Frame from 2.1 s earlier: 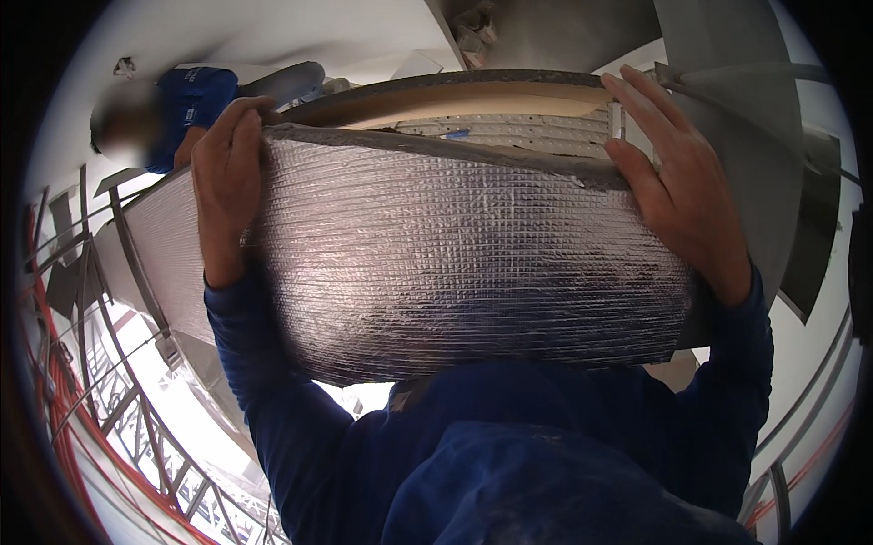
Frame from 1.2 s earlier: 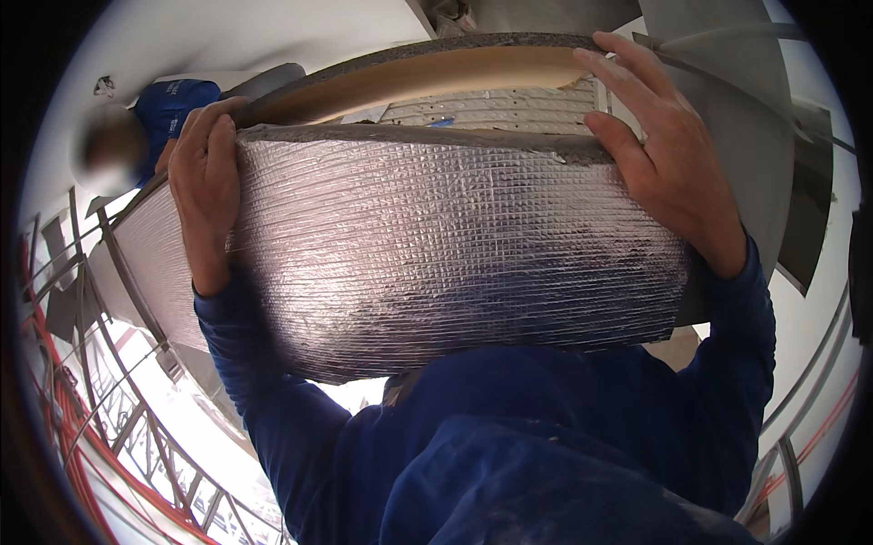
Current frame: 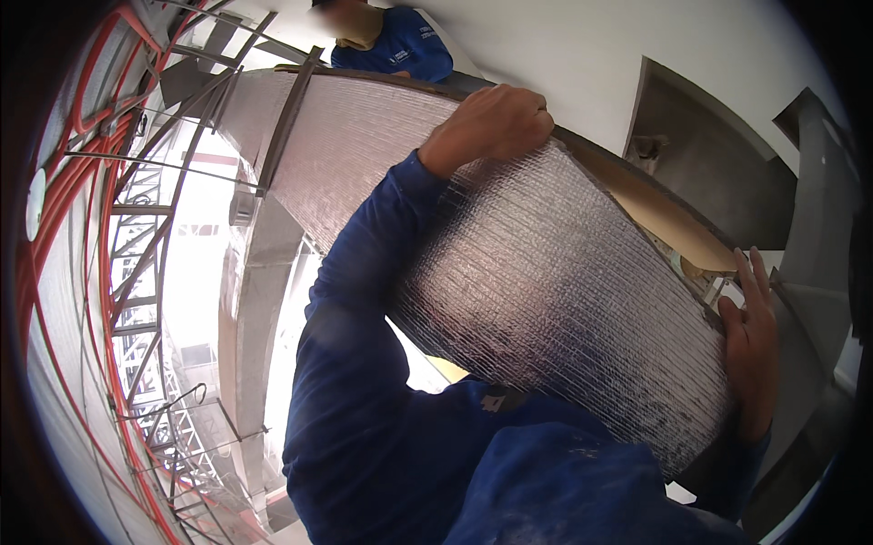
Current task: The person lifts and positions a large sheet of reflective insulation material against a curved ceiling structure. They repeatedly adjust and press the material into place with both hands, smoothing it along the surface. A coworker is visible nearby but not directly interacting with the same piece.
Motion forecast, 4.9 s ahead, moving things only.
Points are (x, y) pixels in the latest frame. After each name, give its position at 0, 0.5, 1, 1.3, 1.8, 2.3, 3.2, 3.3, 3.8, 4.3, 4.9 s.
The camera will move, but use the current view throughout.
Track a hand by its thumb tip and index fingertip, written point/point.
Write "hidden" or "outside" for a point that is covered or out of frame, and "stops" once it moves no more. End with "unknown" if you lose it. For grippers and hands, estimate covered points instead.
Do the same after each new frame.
silver foil-faced foam insulation sheet: (525, 259) (523, 260) (523, 252) (520, 256) (518, 254) (521, 252) (556, 274) (565, 280) (577, 299) (575, 300) (573, 307)
left hand: (532, 119)/(526, 122) (535, 105)/(530, 108) (513, 98)/(521, 90) (512, 97)/(522, 89) (530, 107)/(533, 100) (540, 117)/(540, 105) (546, 127)/(542, 113) (545, 126)/(540, 113) (540, 123)/(539, 109) (547, 126)/(542, 111) (639, 309)/(660, 237)
right hand: (734, 303)/(742, 254) (742, 284)/(752, 237) (754, 289)/(757, 264) (751, 291)/(757, 268) (747, 293)/(751, 273) (746, 298)/(749, 278) (734, 311)/(739, 293) (732, 311)/(739, 294) (704, 328)/(729, 280) (692, 333)/(710, 286) (691, 337)/(710, 285)

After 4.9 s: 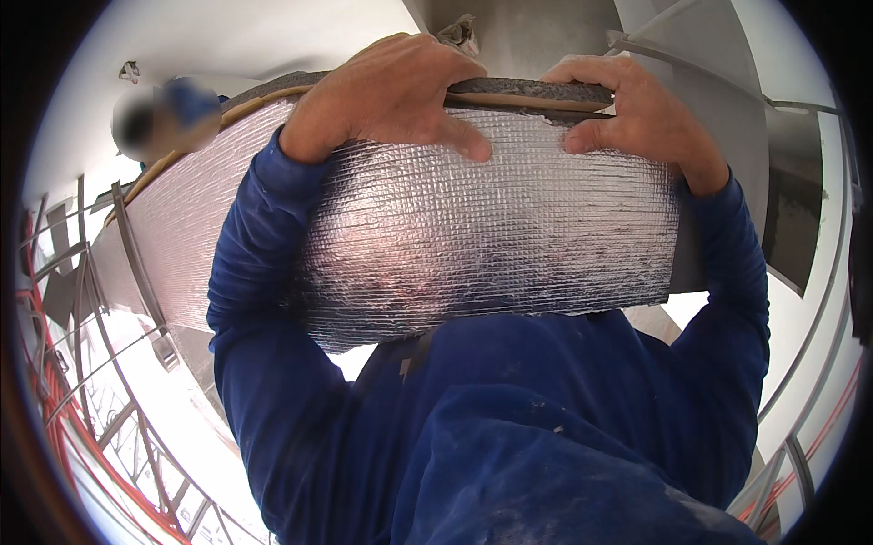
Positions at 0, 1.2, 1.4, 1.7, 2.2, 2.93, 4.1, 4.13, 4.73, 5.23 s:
silver foil-faced foam insulation sheet: (423, 218) (367, 225) (354, 221) (346, 222) (347, 222) (347, 216) (345, 221) (346, 221) (353, 216) (353, 211)
left hand: (483, 170)/(461, 93) (468, 129)/(413, 100) (338, 77)/(308, 93) (237, 94)/(245, 106) (241, 93)/(244, 103) (236, 94)/(240, 108) (252, 87)/(257, 85) (251, 87)/(256, 85) (267, 89)/(251, 88) (296, 81)/(281, 67)
right hand: (566, 155)/(548, 95) (574, 165)/(546, 97) (572, 165)/(545, 96) (573, 163)/(547, 95) (572, 164)/(545, 93) (577, 162)/(548, 96) (579, 159)/(550, 96) (578, 159)/(551, 96) (580, 151)/(553, 88) (577, 139)/(557, 77)

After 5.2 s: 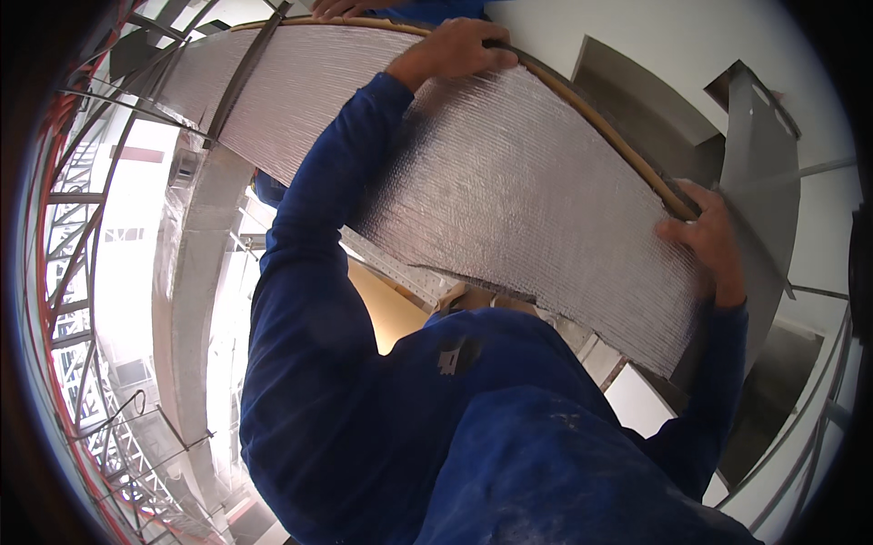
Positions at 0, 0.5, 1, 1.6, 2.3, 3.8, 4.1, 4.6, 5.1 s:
silver foil-faced foam insulation sheet: (477, 177) (478, 177) (483, 171) (484, 169) (499, 174) (488, 170) (476, 166) (473, 183) (472, 190)
left hand: (514, 63)/(504, 46) (511, 54)/(501, 45) (514, 52)/(503, 44) (514, 54)/(506, 39) (484, 58)/(491, 31) (301, 117)/(285, 102) (359, 220)/(366, 221) (452, 198)/(456, 204) (460, 164)/(464, 170)
right hand: (664, 231)/(670, 188) (664, 227)/(670, 180) (663, 223)/(666, 185) (668, 200)/(672, 177) (666, 195)/(666, 179) (665, 197)/(667, 179) (670, 202)/(672, 178) (686, 215)/(691, 196) (691, 220)/(698, 203)

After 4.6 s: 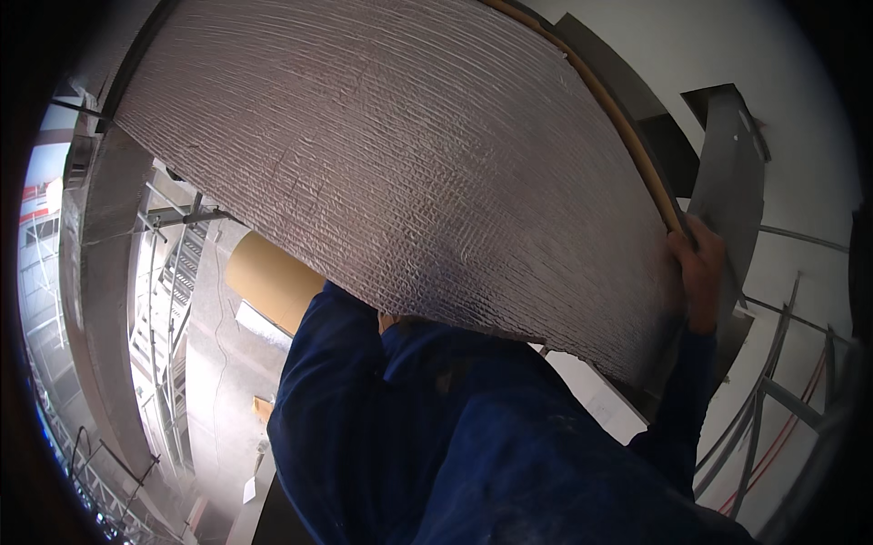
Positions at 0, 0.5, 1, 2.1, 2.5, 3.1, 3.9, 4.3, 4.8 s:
silver foil-faced foam insulation sheet: (423, 163) (421, 172) (416, 168) (435, 161) (484, 216) (472, 251) (563, 173) (564, 165) (540, 149)
left hand: (385, 173)/(389, 179) (397, 134)/(401, 141) (409, 94)/(410, 103) (462, 49)/(482, 36) (483, 171)/(500, 163) (544, 243)/(565, 236) (594, 299)/(614, 297) (608, 305)/(611, 303) (580, 279)/(582, 274)
right hand: (671, 235)/(676, 215) (676, 242)/(682, 223) (674, 249)/(684, 230) (668, 237)/(672, 218) (657, 226)/(668, 207) (687, 207)/(662, 194) (707, 210)/(674, 202) (704, 205)/(675, 197) (701, 203)/(674, 204)

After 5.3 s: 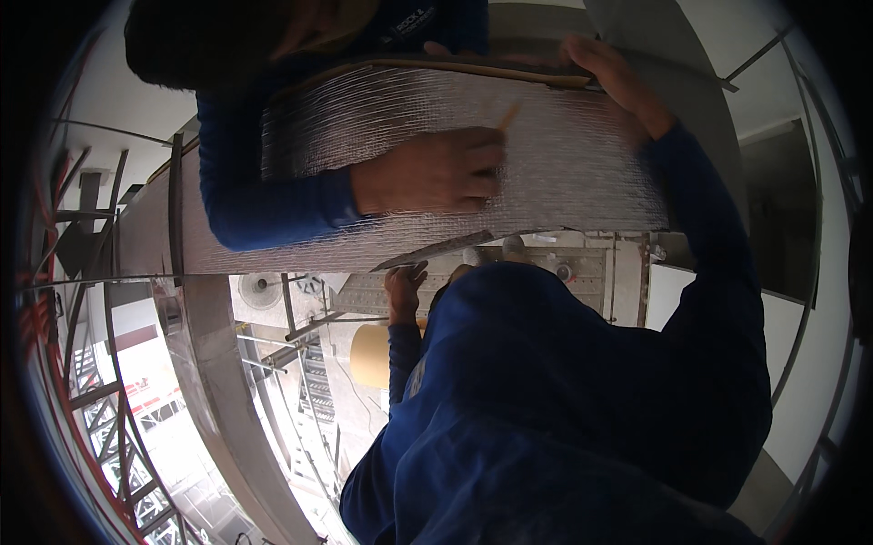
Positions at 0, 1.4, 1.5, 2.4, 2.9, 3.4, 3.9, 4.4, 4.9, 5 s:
silver foil-faced foam insulation sheet: (402, 120) (391, 165) (388, 162) (467, 160) (476, 166) (484, 163) (479, 147) (486, 150) stops
left hand: (407, 262)/(413, 257) (254, 323)/(254, 317) (235, 281)/(231, 272) (445, 51)/(442, 51) (444, 47)/(434, 54) (445, 43)/(427, 54) (442, 44)/(423, 54) (432, 49)/(418, 50) stops
right hand: (570, 43)/(567, 65) (563, 47)/(567, 67) (562, 48)/(565, 67) (554, 43)/(567, 61) (549, 42)/(546, 56) (543, 41)/(544, 49) (539, 41)/(546, 55) stops

